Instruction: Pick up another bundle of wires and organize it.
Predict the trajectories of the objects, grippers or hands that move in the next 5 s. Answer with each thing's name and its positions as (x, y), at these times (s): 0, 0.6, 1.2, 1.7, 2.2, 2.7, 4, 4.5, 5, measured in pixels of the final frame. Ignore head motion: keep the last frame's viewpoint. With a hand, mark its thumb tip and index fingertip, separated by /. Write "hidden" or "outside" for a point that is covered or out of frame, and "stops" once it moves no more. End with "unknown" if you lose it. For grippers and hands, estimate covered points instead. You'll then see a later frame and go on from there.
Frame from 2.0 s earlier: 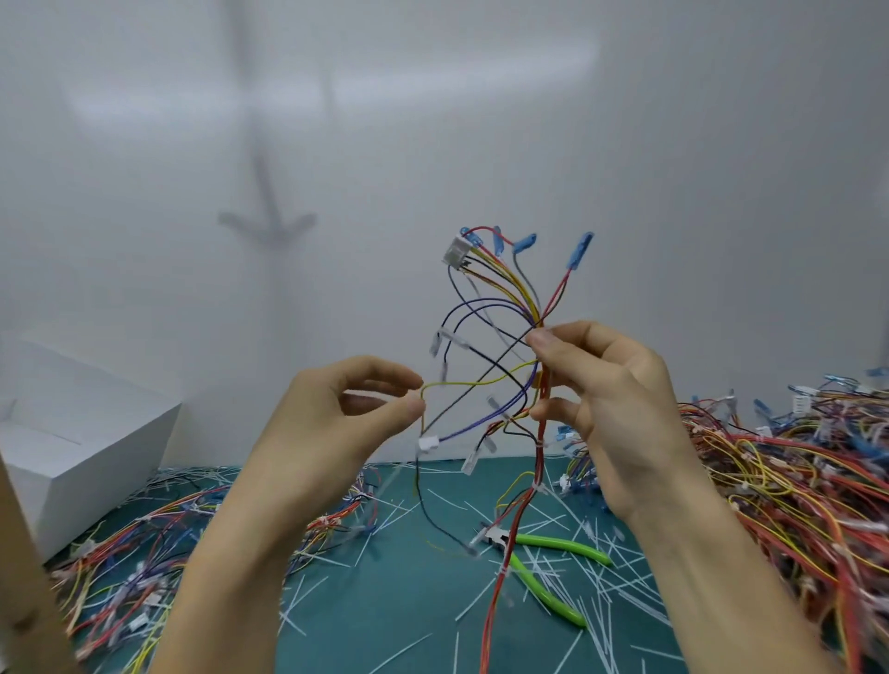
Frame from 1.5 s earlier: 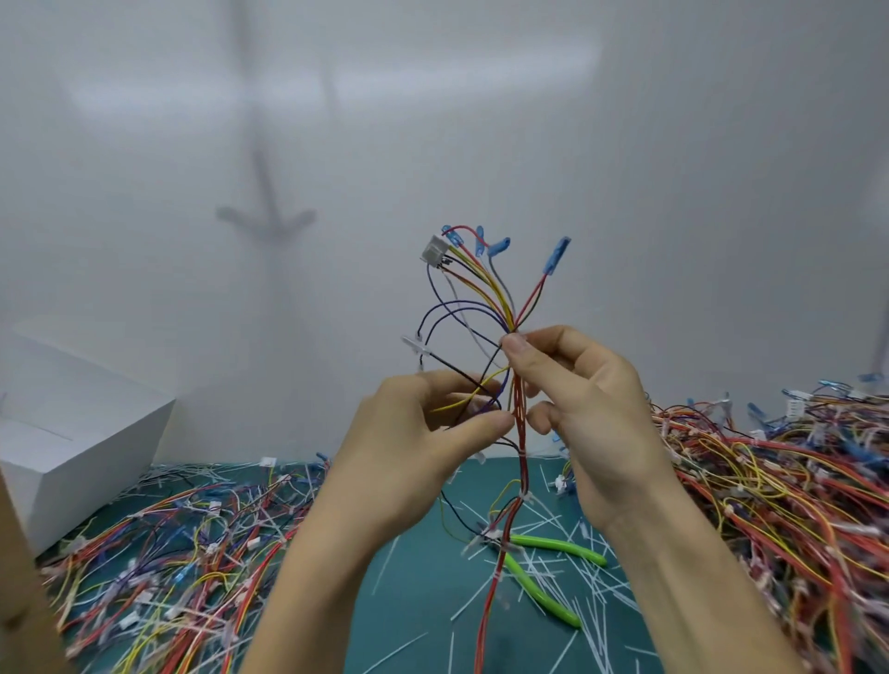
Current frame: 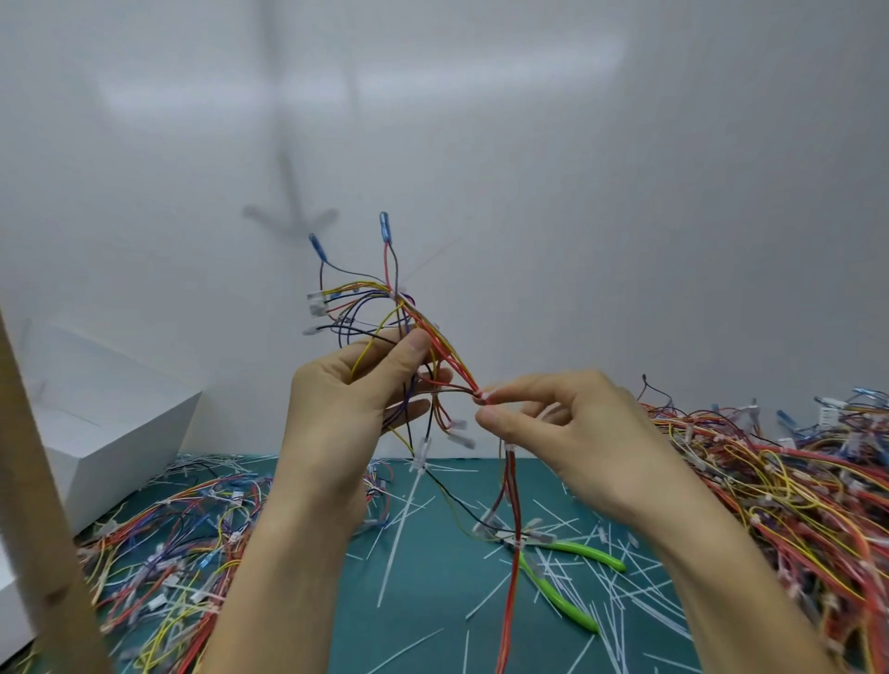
multicolored wire harness: (475, 393) (497, 370) (533, 344) (521, 358) (554, 375) (567, 382) (513, 394) (478, 416) (466, 417)
left hand: (424, 335)/(437, 340) (414, 324)/(451, 361) (394, 300)/(482, 338) (413, 332)/(468, 345) (473, 347)/(507, 362) (451, 401)/(475, 399) (524, 416)/(531, 421) (482, 380)/(492, 369) (461, 364)/(463, 348)
right hand: (473, 406)/(472, 396) (501, 380)/(494, 379) (530, 341)/(528, 344) (518, 361)/(516, 361) (552, 339)/(546, 343) (575, 332)/(565, 337) (528, 368)/(523, 338) (514, 378)/(498, 358) (462, 427)/(477, 440)

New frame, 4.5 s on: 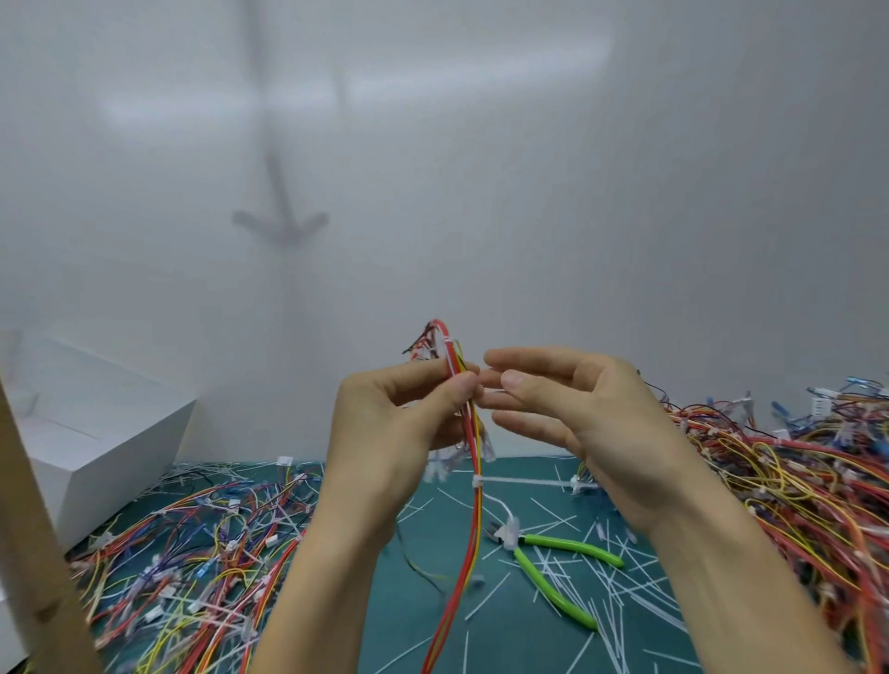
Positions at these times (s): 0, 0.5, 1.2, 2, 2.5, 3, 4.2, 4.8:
multicolored wire harness: (469, 417) (457, 418) (468, 414) (516, 414) (511, 410) (470, 432) (459, 319) (444, 323)
left hand: (472, 381)/(482, 369) (451, 365)/(452, 349) (461, 361)/(471, 342) (524, 454)/(519, 455) (521, 423)/(523, 419) (475, 381)/(481, 374) (379, 376)/(414, 459) (364, 407)/(410, 472)
right hand: (504, 377)/(489, 358) (453, 429)/(468, 441) (465, 416)/(457, 421) (514, 363)/(504, 365) (516, 353)/(499, 361) (499, 375)/(477, 387) (504, 381)/(488, 374) (506, 400)/(483, 380)

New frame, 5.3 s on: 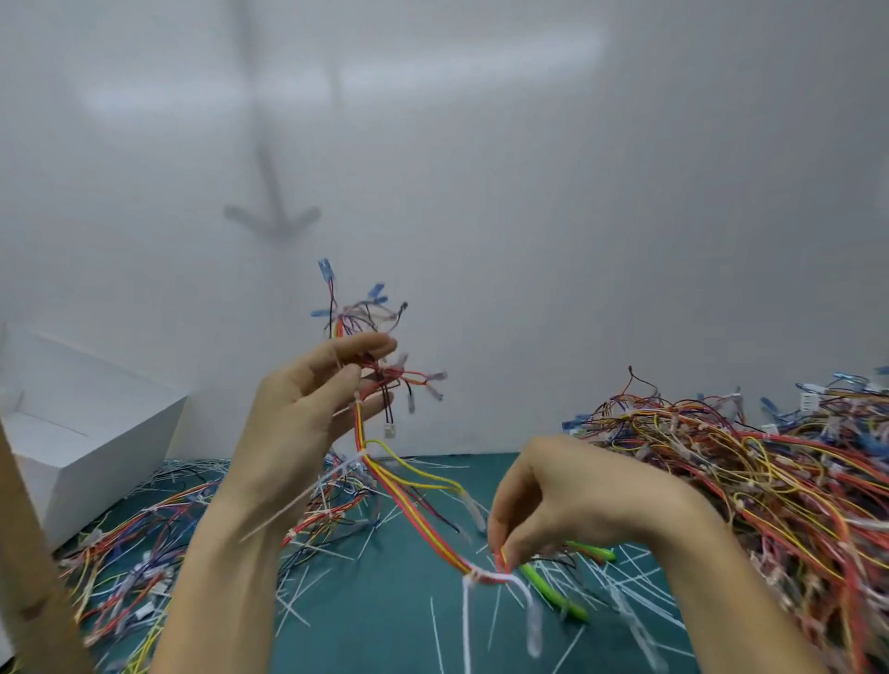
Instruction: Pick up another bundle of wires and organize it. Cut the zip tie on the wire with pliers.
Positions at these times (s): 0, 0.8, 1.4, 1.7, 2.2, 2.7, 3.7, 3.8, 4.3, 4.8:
multicolored wire harness: (364, 452) (430, 424) (515, 413) (479, 440) (448, 455) (435, 461) (421, 454) (413, 452) (426, 431) (430, 432)
green-handled cutting pliers: (542, 577) (542, 577) (542, 577) (542, 577) (542, 577) (542, 577) (521, 370) (556, 332) (523, 361) (459, 377)
left hand: (359, 370)/(386, 347) (421, 388)/(438, 391) (511, 429)/(502, 361) (458, 342)/(477, 347) (455, 379)/(442, 358) (428, 382)/(423, 360) (433, 365)/(407, 329) (427, 363)/(401, 329) (418, 344)/(388, 320) (423, 342)/(388, 316)
right hand: (498, 562)/(491, 554) (506, 345)/(491, 339) (513, 344)/(521, 351) (466, 378)/(475, 393) (443, 396)/(437, 399) (548, 500)/(538, 490) (554, 372)/(540, 368) (573, 344)/(563, 350) (517, 382)/(497, 385) (462, 377)/(476, 425)

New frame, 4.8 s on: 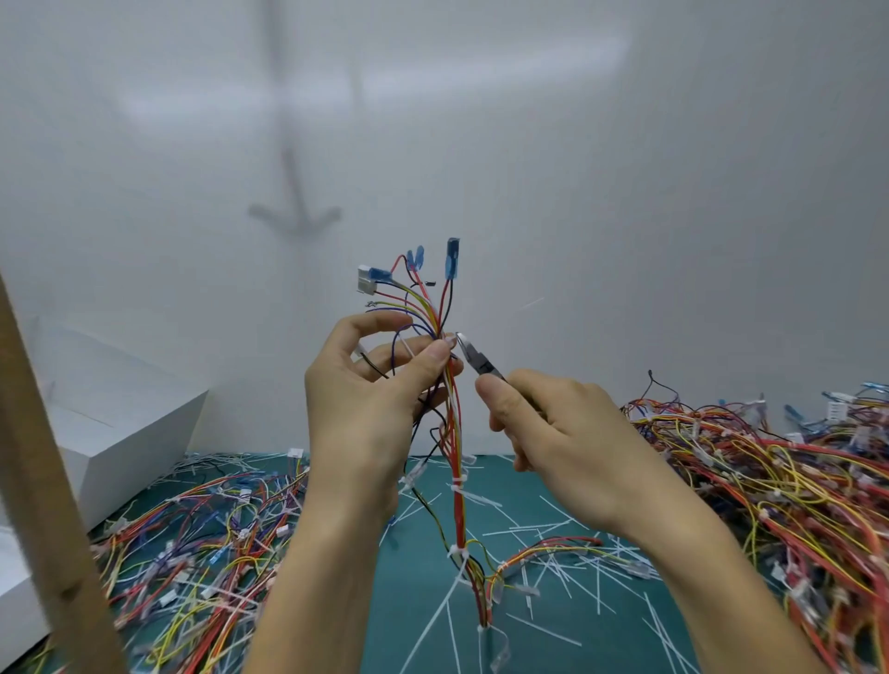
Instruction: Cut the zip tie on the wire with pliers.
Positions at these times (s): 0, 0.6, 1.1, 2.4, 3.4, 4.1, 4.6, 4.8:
multicolored wire harness: (454, 431) (464, 429) (463, 424) (462, 418) (423, 408) (441, 404) (433, 440) (429, 438)
green-handled cutting pliers: (495, 375) (504, 372) (505, 370) (532, 381) (543, 419) (554, 446) (541, 493) (542, 495)
left hand: (449, 341)/(414, 315) (468, 344)/(430, 311) (474, 348)/(437, 314) (427, 323)/(426, 298) (454, 392)/(413, 311) (472, 421)/(462, 323) (449, 470)/(472, 369) (452, 468)/(463, 370)
right hand: (491, 377)/(499, 425) (500, 369)/(520, 429) (495, 369)/(528, 452) (461, 426)/(488, 420) (499, 439)/(560, 453) (497, 461)/(580, 482) (490, 514)/(566, 539) (490, 528)/(559, 544)

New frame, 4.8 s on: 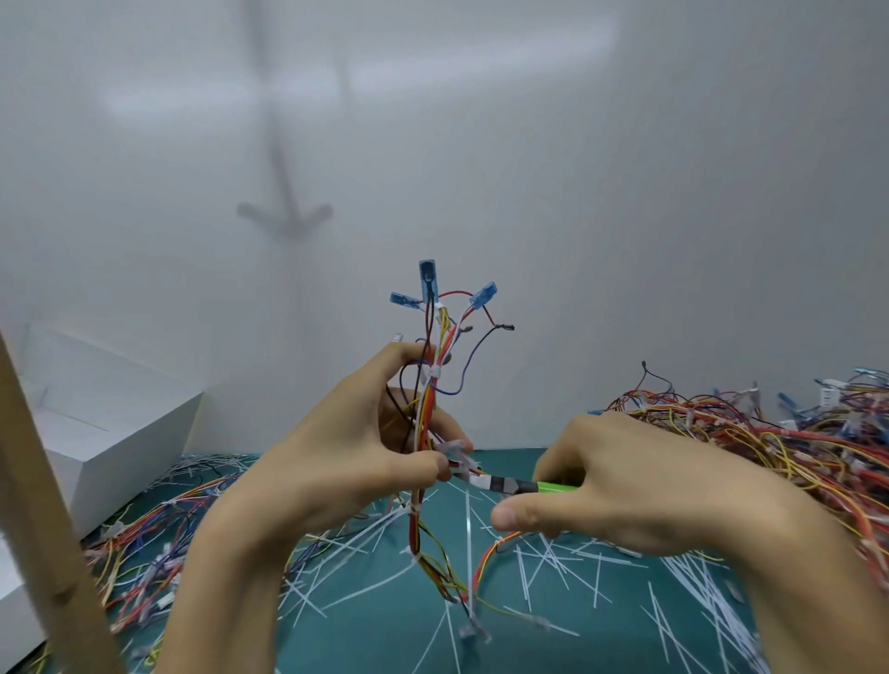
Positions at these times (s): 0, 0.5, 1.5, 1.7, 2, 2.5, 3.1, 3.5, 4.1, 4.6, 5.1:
multicolored wire harness: (421, 434) (422, 443) (444, 416) (470, 407) (483, 399) (520, 390) (552, 377) (573, 368) (504, 415) (461, 418) (466, 420)
green-handled cutting pliers: (531, 488) (527, 453) (538, 389) (522, 375) (528, 371) (565, 346) (602, 332) (633, 323) (549, 346) (532, 380) (540, 390)
left hand: (445, 463)/(454, 365) (441, 418)/(420, 338) (402, 373)/(404, 338) (419, 388)/(428, 319) (442, 382)/(463, 301) (399, 357)/(412, 323) (397, 414)/(441, 398) (465, 428)/(488, 439) (497, 368)/(512, 397) (478, 364)/(480, 366) (479, 366)/(483, 370)
right hand: (482, 522)/(553, 536) (475, 493)/(542, 477) (491, 399)/(539, 421) (463, 389)/(483, 408) (468, 404)/(488, 402) (512, 368)/(523, 390) (548, 340)/(550, 357) (579, 324)/(572, 341) (498, 359)/(504, 375) (503, 386)/(535, 410) (512, 399)/(539, 402)

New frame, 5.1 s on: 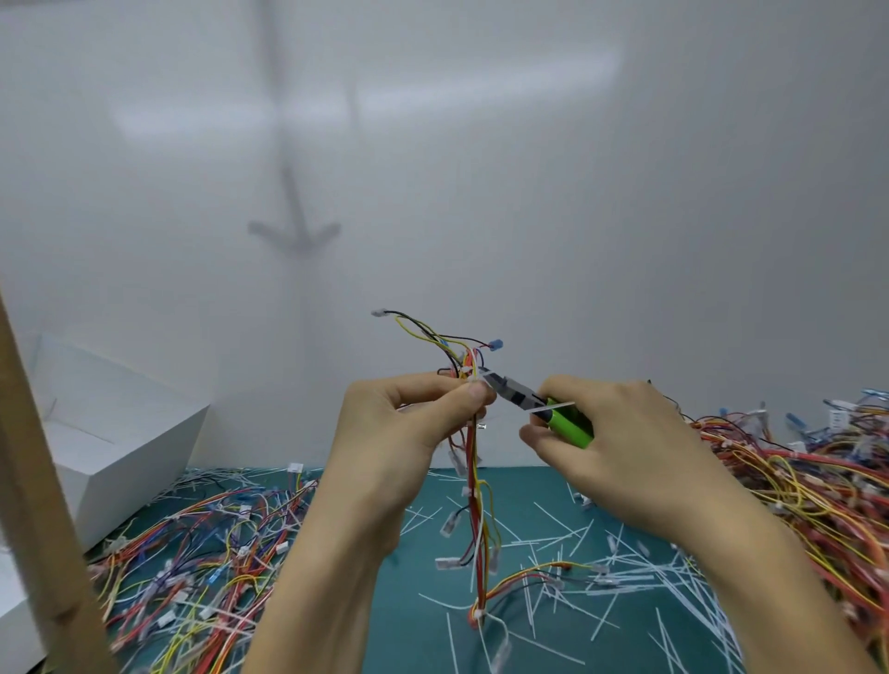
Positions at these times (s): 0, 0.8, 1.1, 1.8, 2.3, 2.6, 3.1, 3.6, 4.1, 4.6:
multicolored wire harness: (471, 442) (468, 444) (468, 443) (480, 442) (533, 409) (526, 402) (557, 396) (518, 414) (459, 412) (472, 411)
green-handled cutting pliers: (545, 411) (545, 419) (549, 425) (551, 377) (594, 360) (587, 357) (629, 343) (574, 359) (540, 408) (532, 407)
left hand: (484, 387)/(488, 391) (482, 397)/(484, 395) (486, 401)/(491, 392) (492, 408)/(502, 422) (398, 389)/(429, 406) (398, 380)/(429, 393) (431, 404)/(442, 389) (520, 425)/(531, 436) (455, 377)/(464, 381) (461, 372)/(472, 378)
right hand: (516, 421)/(543, 423) (510, 433)/(550, 431) (509, 441)/(543, 443) (490, 375)/(491, 407) (538, 363)/(551, 399) (532, 356)/(554, 384) (566, 336)/(571, 345) (515, 363)/(522, 379) (500, 415)/(551, 448) (492, 408)/(549, 449)

